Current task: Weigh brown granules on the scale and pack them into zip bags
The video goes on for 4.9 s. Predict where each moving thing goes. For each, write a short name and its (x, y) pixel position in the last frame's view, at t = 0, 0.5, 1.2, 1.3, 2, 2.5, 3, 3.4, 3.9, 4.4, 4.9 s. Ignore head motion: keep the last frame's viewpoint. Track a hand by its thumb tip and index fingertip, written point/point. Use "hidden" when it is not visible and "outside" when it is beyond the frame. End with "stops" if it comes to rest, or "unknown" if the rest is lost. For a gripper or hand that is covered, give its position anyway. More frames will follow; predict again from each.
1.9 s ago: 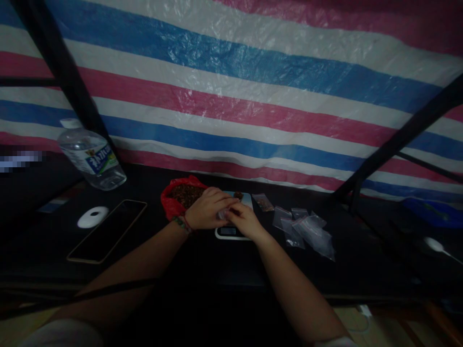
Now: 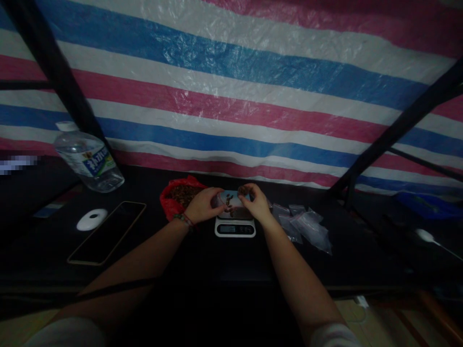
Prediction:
small clear zip bag: (216, 200) (222, 203) (222, 203) (223, 203) (221, 202) (221, 201) (221, 202) (218, 199) (222, 204) (224, 203) (226, 203)
small clear plastic cup: (244, 192) (236, 198) (234, 200) (234, 200) (230, 198) (231, 197) (233, 196) (245, 189) (249, 189) (241, 194) (243, 192)
right hand: (240, 198)/(242, 188) (232, 206)/(237, 192) (233, 205)/(232, 197) (233, 205)/(231, 197) (235, 204)/(230, 192) (234, 205)/(230, 191) (237, 202)/(235, 186) (247, 197)/(245, 182) (254, 191)/(250, 183) (245, 195)/(239, 188) (247, 195)/(245, 186)

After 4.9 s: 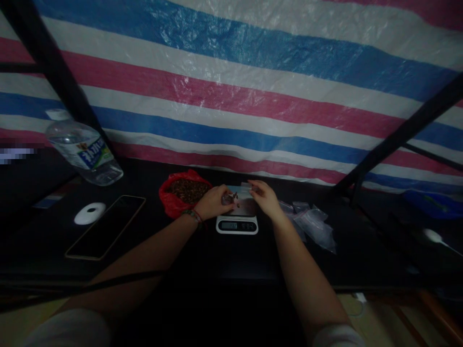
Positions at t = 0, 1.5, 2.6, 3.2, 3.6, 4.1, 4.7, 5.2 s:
left hand: (235, 205)/(231, 196) (229, 206)/(229, 200) (228, 206)/(229, 198) (229, 204)/(229, 202) (229, 206)/(230, 194) (230, 208)/(233, 197) (225, 201)/(226, 191) (227, 202)/(228, 199)
right hand: (250, 191)/(248, 181) (237, 202)/(234, 198) (233, 209)/(231, 203) (232, 205)/(230, 203) (235, 203)/(232, 202) (229, 199)/(224, 195) (238, 198)/(232, 193) (236, 202)/(228, 198)

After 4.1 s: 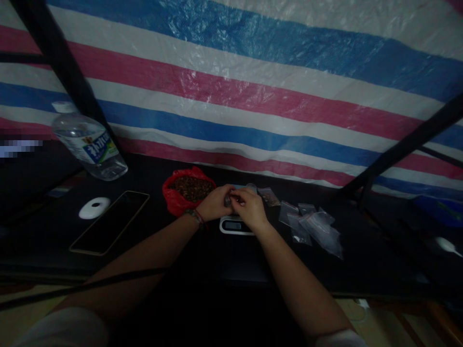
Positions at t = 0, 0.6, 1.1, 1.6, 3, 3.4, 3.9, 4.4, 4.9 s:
small clear zip bag: (229, 200) (228, 196) (227, 199) (225, 196) (230, 199) (238, 200) (239, 201) (237, 205) (234, 203)
left hand: (234, 207)/(237, 196) (230, 200)/(230, 190) (231, 201)/(232, 198) (228, 199)/(231, 195) (234, 205)/(234, 185) (237, 211)/(240, 199) (239, 210)/(236, 208) (235, 200)/(234, 200) (230, 189)/(227, 189)
right hand: (234, 198)/(229, 194) (243, 197)/(237, 192) (240, 201)/(232, 197) (231, 202)/(228, 198) (232, 202)/(229, 201) (253, 192)/(250, 187) (247, 192)/(246, 191) (244, 194)/(243, 194) (244, 194)/(245, 196)

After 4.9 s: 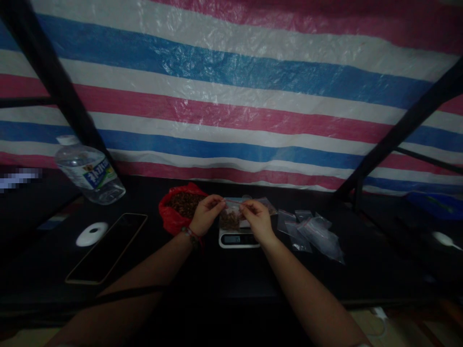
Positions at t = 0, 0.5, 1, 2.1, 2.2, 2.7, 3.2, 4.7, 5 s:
small clear zip bag: (231, 216) (232, 217) (232, 220) (234, 221) (234, 219) (234, 203) (280, 200) stops
red plastic bag of brown granules: (184, 207) (184, 207) (184, 207) (184, 207) (184, 207) (184, 207) (192, 209) (193, 207) (200, 208)
left hand: (226, 203)/(224, 203) (227, 205)/(225, 206) (230, 209)/(228, 210) (230, 210)/(229, 211) (230, 209)/(227, 211) (213, 201)/(213, 199) (193, 200)/(195, 198) (214, 200)/(218, 196) (200, 192)/(203, 186)
right hand: (240, 207)/(241, 208) (239, 208)/(240, 208) (239, 210)/(239, 211) (237, 210)/(235, 212) (240, 208)/(237, 211) (239, 210)/(239, 203) (284, 196)/(284, 195) (248, 204)/(247, 195) (248, 204)/(247, 195)

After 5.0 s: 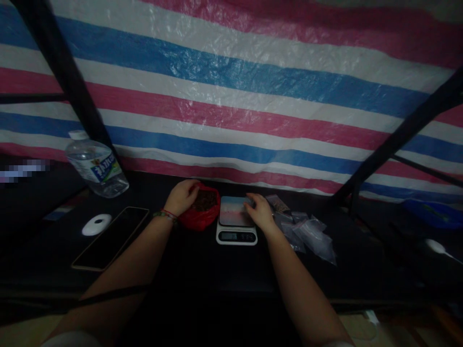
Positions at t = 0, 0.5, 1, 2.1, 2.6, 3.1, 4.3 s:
small clear plastic cup: (249, 202) (237, 202) hidden (200, 197) (200, 201) (200, 201) (201, 195)
left hand: (201, 189)/(204, 184) (192, 187)/(194, 188) (176, 180)/(180, 179) (197, 212)/(196, 200) (199, 211)/(199, 208) (199, 211)/(197, 209) (186, 192)/(193, 193)
right hand: (246, 203)/(245, 195) (235, 202)/(232, 200) (213, 199)/(213, 200) (210, 199)/(205, 198) (205, 207)/(201, 204) (204, 208)/(201, 206) (204, 203)/(203, 193)

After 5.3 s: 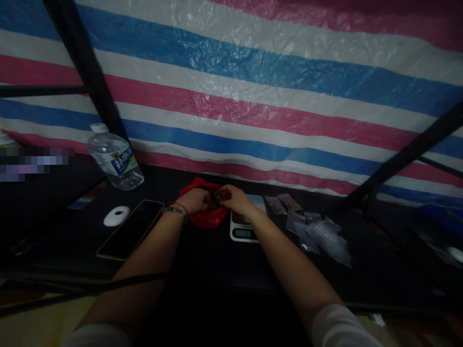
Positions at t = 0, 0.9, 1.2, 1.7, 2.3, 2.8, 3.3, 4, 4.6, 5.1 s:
small clear plastic cup: (222, 195) (220, 197) (221, 195) (219, 197) (243, 194) (256, 202) stops
left hand: (210, 205)/(211, 205) (215, 194)/(225, 190) (209, 189)/(221, 185) (210, 192)/(222, 190) (211, 190)/(219, 188) (210, 191)/(215, 189) (216, 188)/(221, 183) (223, 196)/(220, 188) (222, 195)/(219, 193) (217, 188)/(210, 192)
right hand: (223, 203)/(219, 193) (218, 205)/(219, 195) (219, 203)/(219, 193) (218, 203)/(218, 189) (240, 200)/(240, 187) (254, 208)/(255, 199) (269, 191)/(271, 182) (272, 206)/(272, 200) (273, 204)/(276, 200) (274, 202)/(274, 199)

